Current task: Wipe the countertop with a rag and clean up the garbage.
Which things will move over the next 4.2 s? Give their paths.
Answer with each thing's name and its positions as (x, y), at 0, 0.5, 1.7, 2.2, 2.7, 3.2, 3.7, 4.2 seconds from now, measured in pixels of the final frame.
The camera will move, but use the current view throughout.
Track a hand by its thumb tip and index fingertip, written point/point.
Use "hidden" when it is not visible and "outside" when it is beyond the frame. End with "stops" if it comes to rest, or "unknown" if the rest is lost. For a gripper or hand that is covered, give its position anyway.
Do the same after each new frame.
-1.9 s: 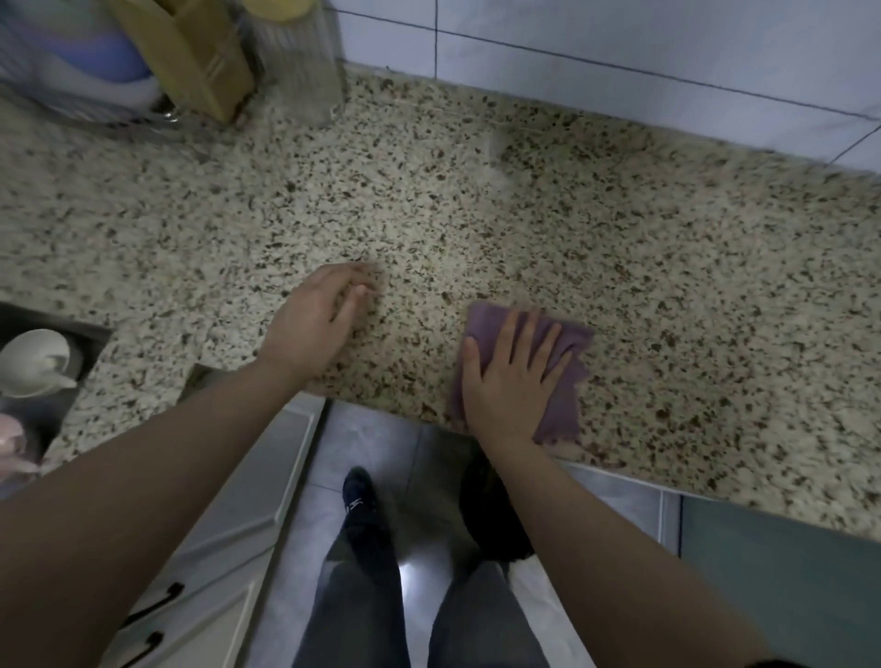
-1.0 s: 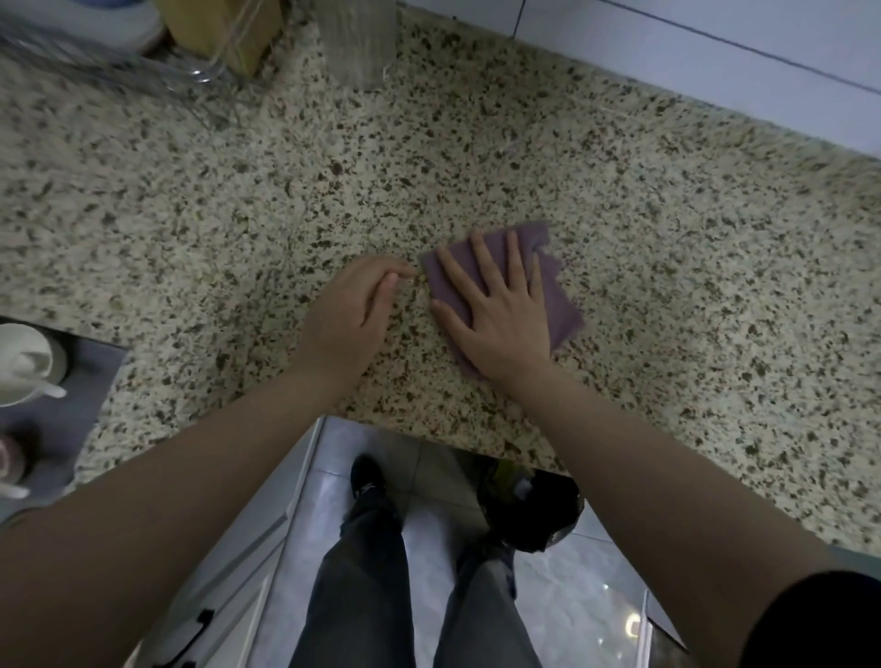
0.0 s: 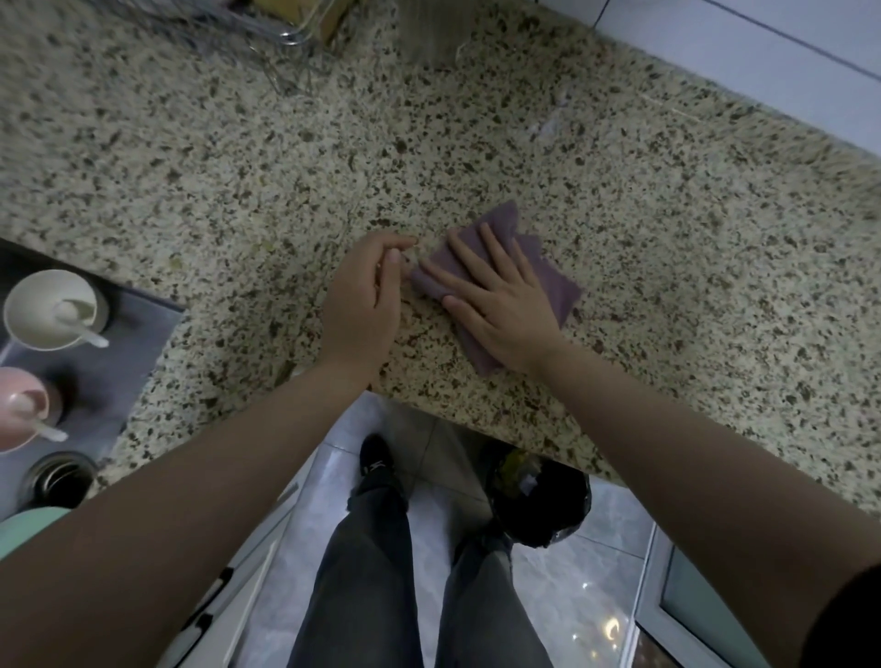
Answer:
purple rag: (497, 287) (479, 312) (715, 510) (631, 565) (611, 549) (594, 536) (615, 557) (610, 539)
left hand: (391, 244)/(410, 241) (382, 272)/(404, 272) (600, 516)/(610, 527) (586, 537)/(595, 538) (594, 513)/(587, 496) (605, 550)/(601, 520) (608, 540)/(599, 505) (607, 538)/(605, 502)
right hand: (450, 298)/(435, 257) (439, 338)/(422, 305) (672, 517)/(655, 503) (644, 535)/(639, 517) unknown

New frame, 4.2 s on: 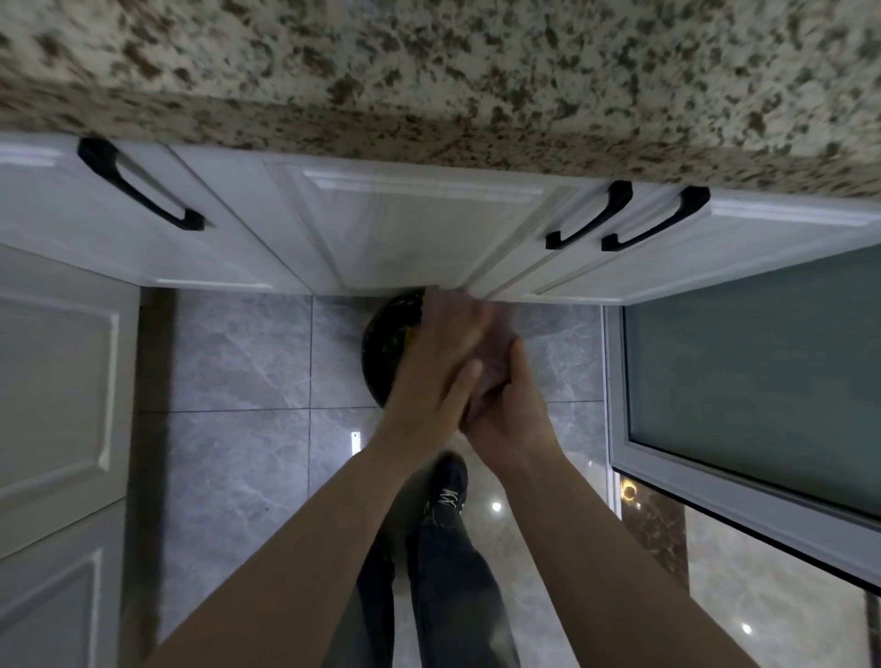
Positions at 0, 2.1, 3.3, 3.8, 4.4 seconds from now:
purple rag: (475, 350) hidden outside outside outside

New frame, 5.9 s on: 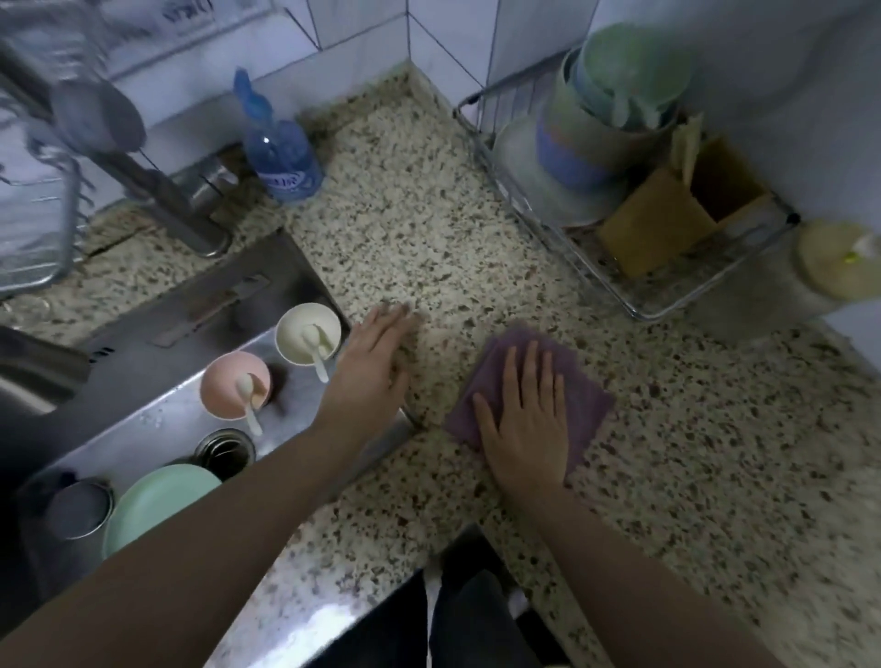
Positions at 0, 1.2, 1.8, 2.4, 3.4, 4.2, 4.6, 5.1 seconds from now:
purple rag: (530, 404) (411, 143) (377, 178) (356, 230) (446, 331) (368, 243) (327, 230) (380, 288)
left hand: (396, 367)/(413, 313) (337, 275)/(336, 250) (343, 286)/(337, 248) (284, 267)/(278, 229) (412, 366)/(402, 323) (282, 322)/(268, 288) (259, 307)/(252, 285) (296, 347)/(291, 320)
right hand: (479, 395)/(516, 351) (374, 153)/(388, 113) (341, 197)/(343, 161) (321, 264)/(310, 224) (419, 366)/(402, 331) (336, 240)/(328, 213) (296, 249)/(282, 223) (358, 306)/(340, 287)

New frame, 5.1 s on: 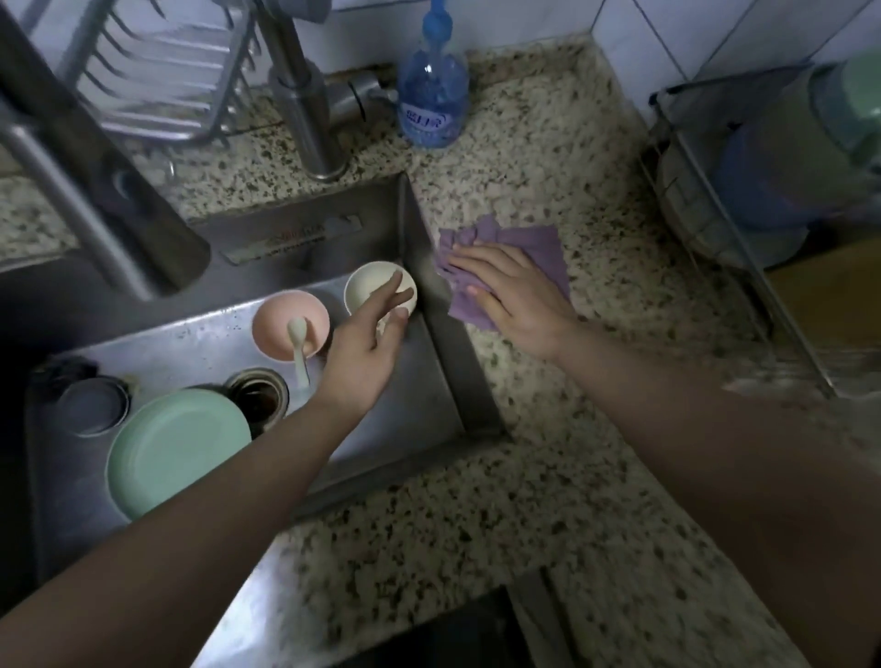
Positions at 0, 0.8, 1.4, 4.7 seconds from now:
purple rag: (502, 273) (633, 471) (488, 530) outside
left hand: (400, 310)/(400, 278) (432, 512)/(462, 453) (242, 572)/(271, 503) outside
right hand: (472, 285)/(455, 257) (600, 455)/(592, 406) (436, 519)/(432, 458) outside

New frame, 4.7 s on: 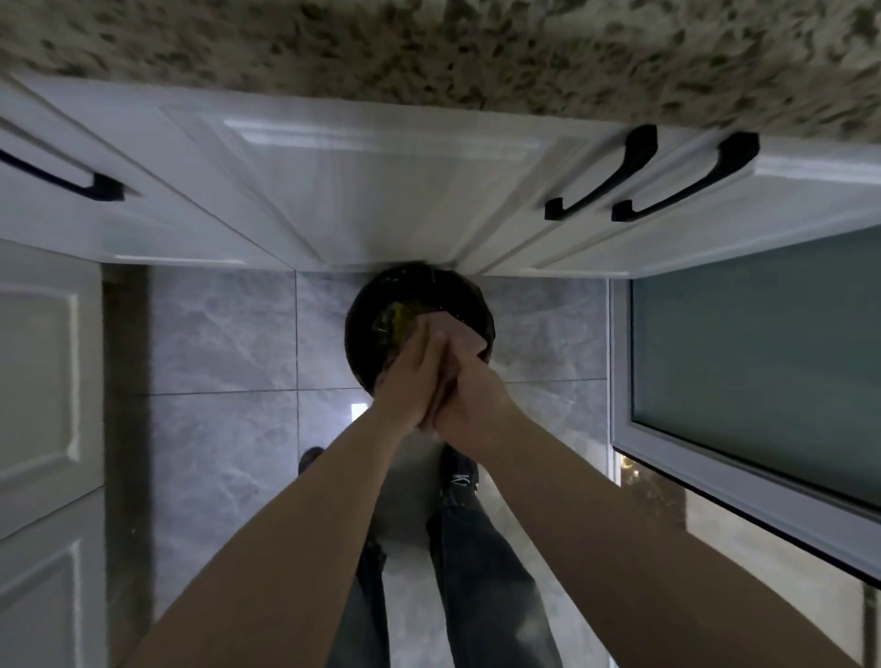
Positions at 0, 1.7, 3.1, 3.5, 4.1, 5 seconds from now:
purple rag: (447, 351) (458, 383) hidden hidden hidden hidden
left hand: (427, 343)/(408, 324) (432, 309)/(421, 265) unknown
right hand: (446, 366)/(449, 373) (478, 363)/(442, 359) unknown

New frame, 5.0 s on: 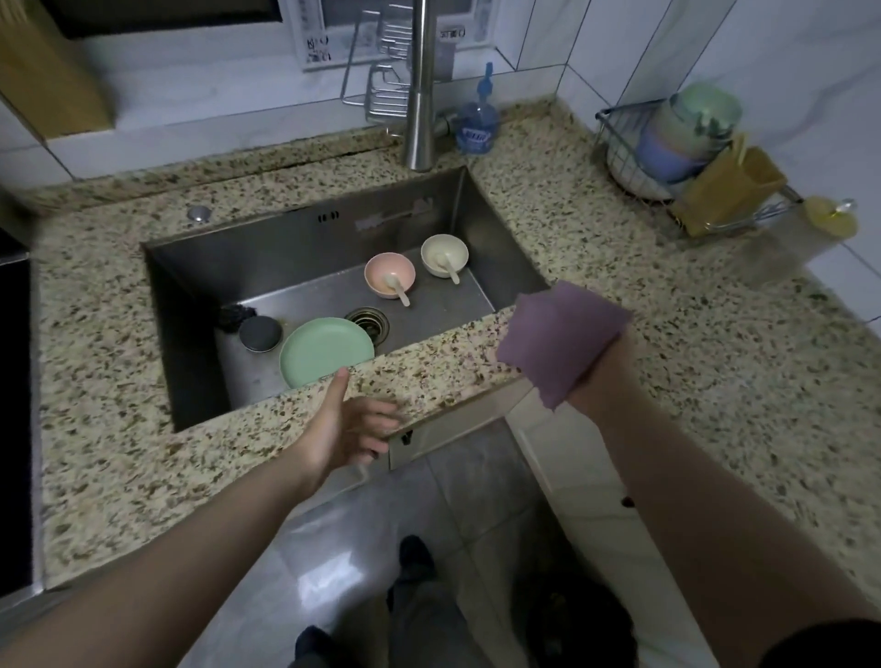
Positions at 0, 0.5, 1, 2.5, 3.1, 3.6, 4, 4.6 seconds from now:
purple rag: (562, 339) (519, 341) (433, 375) (113, 469) (108, 394) (98, 258) (90, 226) (55, 319)
left hand: (343, 368)/(397, 418) (332, 327)/(382, 360) (216, 353)/(281, 373) outside outside outside outside outside
right hand: (568, 426)/(557, 395) (503, 321)/(506, 299) (392, 373)/(411, 335) (39, 491)/(60, 429) (56, 401)/(63, 362) (45, 259)/(48, 234) (31, 230)/(31, 214) (0, 340)/outside

